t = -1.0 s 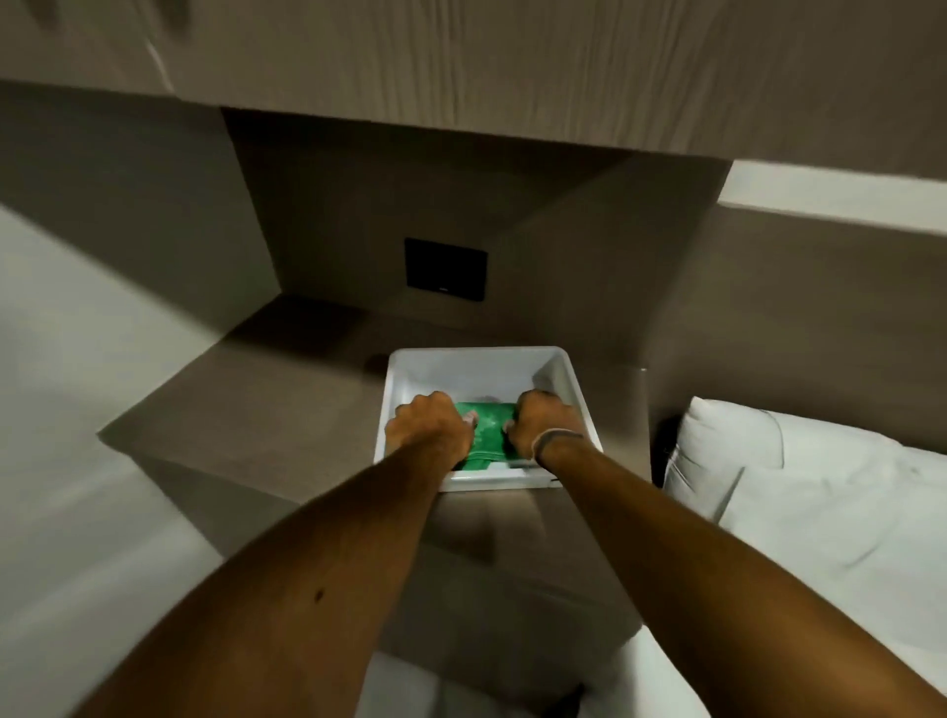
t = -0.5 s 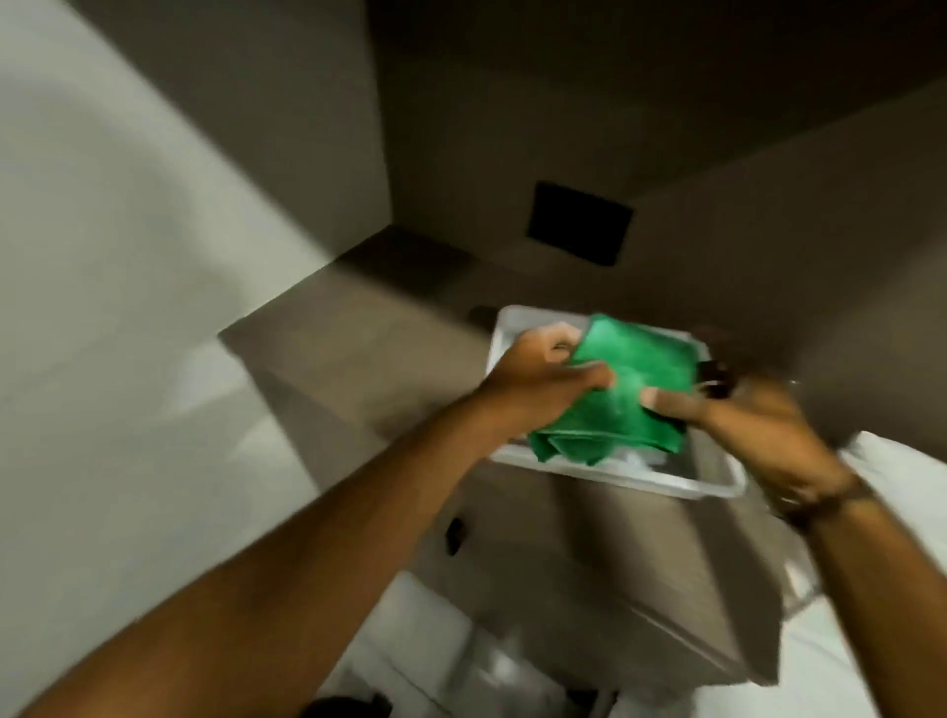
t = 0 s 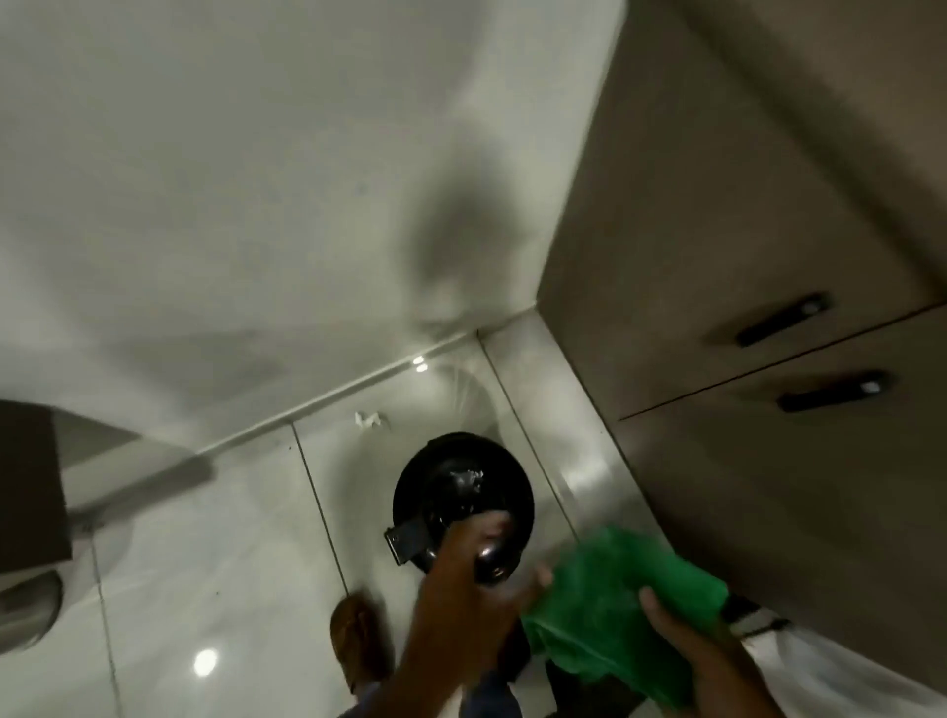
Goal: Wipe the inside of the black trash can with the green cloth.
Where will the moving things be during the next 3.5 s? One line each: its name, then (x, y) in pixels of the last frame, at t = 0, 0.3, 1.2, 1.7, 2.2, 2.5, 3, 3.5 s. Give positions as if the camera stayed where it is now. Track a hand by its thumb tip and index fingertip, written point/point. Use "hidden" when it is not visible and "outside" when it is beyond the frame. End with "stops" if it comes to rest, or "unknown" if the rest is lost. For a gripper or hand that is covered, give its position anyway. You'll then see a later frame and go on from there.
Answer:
green cloth: (621, 611) (510, 475) (498, 510) (450, 526) (492, 566) (464, 459) (504, 516) (454, 571)
left hand: (563, 582)/(523, 517) (436, 576)/(400, 477) (438, 574)/(417, 477) (440, 563)/(414, 478) (440, 571)/(417, 480) (440, 574)/(417, 477) (444, 573)/(415, 480) (446, 549)/(412, 476)
right hand: (592, 571)/(598, 540) (504, 489)/(519, 457) (484, 533)/(496, 490) (426, 553)/(438, 503) (470, 592)/(485, 539) (446, 482)/(446, 443) (487, 513)/(517, 503) (443, 615)/(433, 554)

